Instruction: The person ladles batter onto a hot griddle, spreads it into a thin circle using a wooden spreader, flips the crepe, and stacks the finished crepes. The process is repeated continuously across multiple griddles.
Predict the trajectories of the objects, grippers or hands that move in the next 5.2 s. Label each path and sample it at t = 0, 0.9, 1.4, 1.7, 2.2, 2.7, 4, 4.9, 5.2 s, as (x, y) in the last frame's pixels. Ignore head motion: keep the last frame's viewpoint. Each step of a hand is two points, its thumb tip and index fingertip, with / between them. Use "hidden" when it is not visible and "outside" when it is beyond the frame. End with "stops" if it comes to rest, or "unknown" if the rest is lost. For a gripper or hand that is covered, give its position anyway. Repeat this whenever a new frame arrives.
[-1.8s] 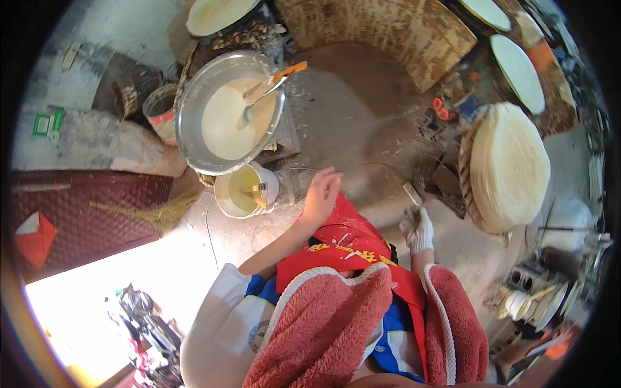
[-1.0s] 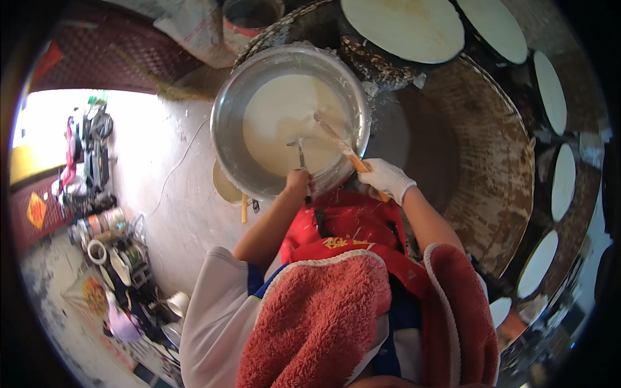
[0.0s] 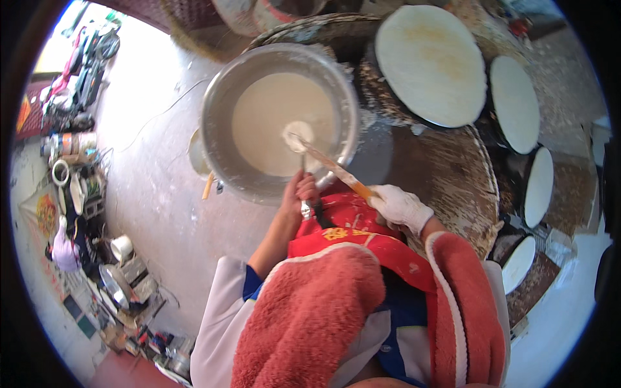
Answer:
metal ladle: (302, 160) (133, 127) (257, 154) (284, 148) (307, 157) (309, 137) (322, 147) (305, 137) (309, 136)
long wooden spreader: (340, 173) (365, 111) (461, 166) (473, 113) (435, 94) (408, 84) (378, 141) (378, 127) (377, 132)
left hand: (300, 168)/(300, 179) (162, 160)/(193, 176) (260, 180)/(269, 196) (260, 174)/(268, 195) (282, 169)/(285, 185) (283, 163)/(290, 179) (297, 169)/(305, 190) (291, 162)/(298, 183) (291, 163)/(299, 184)
right hand: (371, 200)/(365, 198) (407, 153)/(415, 129) (442, 190)/(453, 175) (432, 168)/(423, 166) (412, 162)/(399, 163) (402, 166)/(388, 166) (404, 197)/(388, 205) (418, 187)/(405, 200) (414, 188)/(402, 203)

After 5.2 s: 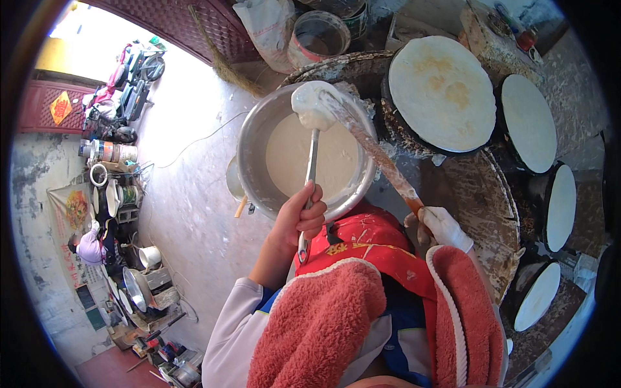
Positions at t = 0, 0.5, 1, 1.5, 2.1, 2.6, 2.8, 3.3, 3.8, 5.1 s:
metal ladle: (313, 153) (319, 156) (293, 146) (271, 137) (319, 139) (311, 140) (310, 135) (418, 180) (468, 296) (467, 346)
long wooden spreader: (376, 153) (363, 137) (483, 45) (450, 103) (517, 116) (374, 47) (416, 44) (559, 285) outside outside
thin round crepe: (441, 94) (441, 94) (441, 94) (441, 94) (441, 94) (443, 92) (453, 90) (547, 216) outside outside
left hand: (308, 181)/(313, 199) (311, 190)/(316, 209) (281, 191)/(286, 212) (259, 180)/(266, 202) (297, 170)/(297, 185) (295, 169)/(297, 183) (291, 163)/(292, 178) (372, 195)/(359, 216) (458, 279)/(450, 290) (465, 331)/(456, 335)
right hand: (422, 209)/(412, 224) (407, 196)/(397, 214) (491, 63)/(491, 73) (414, 139)/(409, 152) (492, 136)/(485, 149) (390, 88)/(405, 90) (417, 80)/(423, 86) (551, 267)/(545, 269) outside (276, 381)/(280, 369)

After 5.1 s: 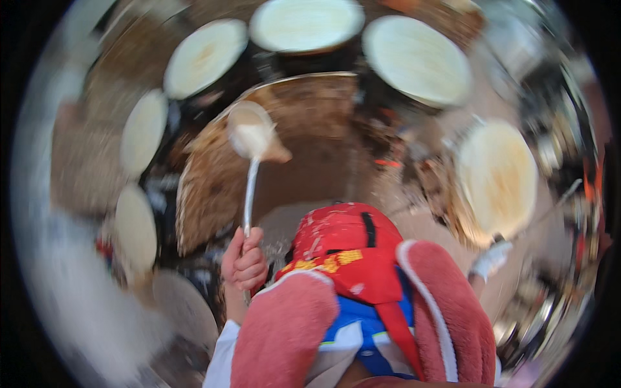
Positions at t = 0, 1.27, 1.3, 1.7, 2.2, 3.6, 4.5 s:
metal ladle: (252, 175) (171, 283) (172, 284) (149, 343) (169, 358) (227, 383) (245, 375)
long wooden spreader: (539, 215) (172, 271) (172, 270) (163, 280) (168, 292) (184, 309) (194, 312)
left hand: (238, 226)/(244, 245) (179, 283)/(186, 284) (182, 286)/(189, 287) (163, 332)/(169, 333) (181, 356)/(185, 356) (233, 376)/(232, 372) (248, 364)/(243, 359)
right hand: (506, 236)/(492, 235) (198, 274)/(198, 271) (199, 274)/(199, 269) (184, 286)/(187, 281) (189, 292)/(189, 286) (180, 282)/(181, 281) (178, 281)/(180, 285)

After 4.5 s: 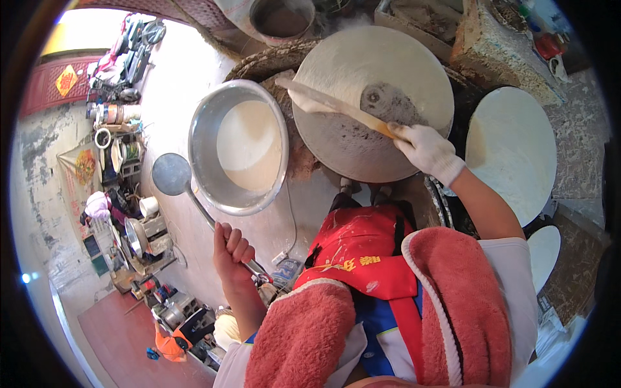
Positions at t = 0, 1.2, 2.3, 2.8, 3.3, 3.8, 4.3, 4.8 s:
metal ladle: (199, 206) (171, 209) (166, 196) (177, 196) (194, 203) (211, 212) (219, 203) (241, 153)
long wooden spreader: (342, 108) (312, 113) (333, 145) (332, 162) (337, 182) (373, 184) (417, 134) (393, 151)
left hand: (214, 223)/(221, 238) (181, 222)/(184, 235) (174, 210)/(176, 224) (187, 212)/(187, 227) (205, 218)/(206, 236) (223, 228)/(225, 246) (231, 223)/(234, 242) (243, 179)/(241, 197)
right hand: (399, 140)/(394, 127) (301, 165)/(300, 167) (324, 187)/(316, 187) (335, 212)/(324, 210) (364, 228)/(352, 230) (400, 230)/(392, 233) (426, 185)/(417, 187) (394, 199)/(393, 199)

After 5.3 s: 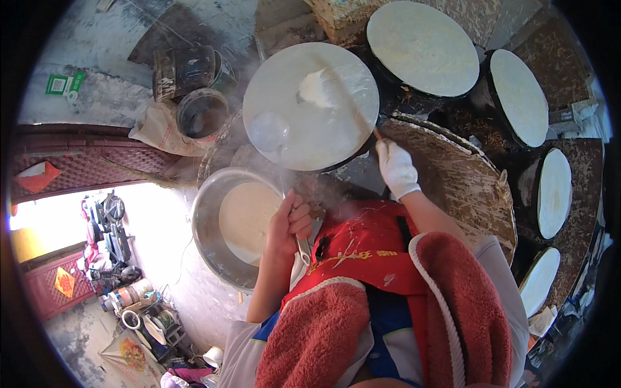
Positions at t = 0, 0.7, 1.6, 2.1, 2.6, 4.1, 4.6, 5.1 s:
metal ladle: (283, 175) (274, 149) (272, 130) (461, 205) (517, 229) (576, 211) (550, 259) (528, 310)
long wooden spreader: (353, 105) (333, 136) (314, 167) (506, 239) (538, 236) (510, 328) (493, 371) outside
thin round crepe: hidden hidden (482, 349) (482, 349) (482, 349) (482, 351) (490, 359) outside
left hand: (289, 191)/(292, 206) (284, 156)/(288, 166) (269, 157)/(272, 174) (437, 214)/(434, 230) (503, 236)/(502, 247) (570, 204)/(566, 208) (546, 251)/(544, 259) (529, 300)/(526, 308)
right hand: (376, 146)/(379, 147) (376, 169)/(378, 172) (355, 196)/(357, 198) (476, 268)/(470, 263) (516, 258)/(519, 254) (488, 327)/(485, 335) (485, 374)/(482, 375) outside

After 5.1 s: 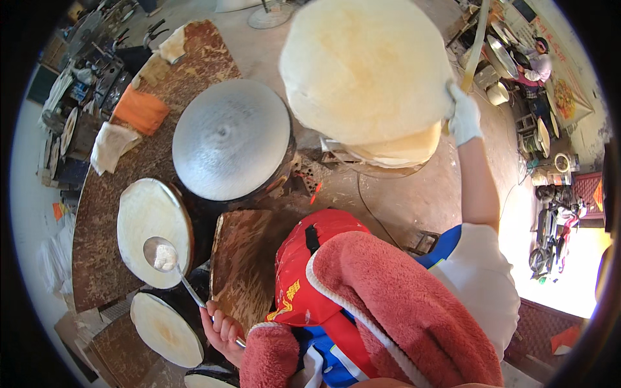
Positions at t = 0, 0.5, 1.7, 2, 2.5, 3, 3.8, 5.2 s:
metal ladle: (188, 285) (204, 267) (431, 330) (422, 311) (442, 365) (481, 379) (442, 383) (219, 208)
long wooden spreader: (476, 48) (457, 122) (405, 359) (413, 341) (426, 370) outside outside (335, 177)
thin round crepe: (367, 70) (381, 109) hidden hidden hidden hidden hidden (438, 107)
left hand: (199, 307)/(208, 314) (216, 295)/(226, 299) (431, 324)/(436, 320) (418, 306)/(422, 305) (443, 358)/(447, 355) (478, 369)/(479, 365) (446, 370)/(450, 364) (235, 239)/(240, 260)
right hand: (446, 82)/(446, 85) (443, 133)/(442, 137) (390, 354)/(387, 354) (401, 340)/(398, 338) (413, 367)/(407, 364) outside (367, 362)/(362, 369) (328, 180)/(328, 185)

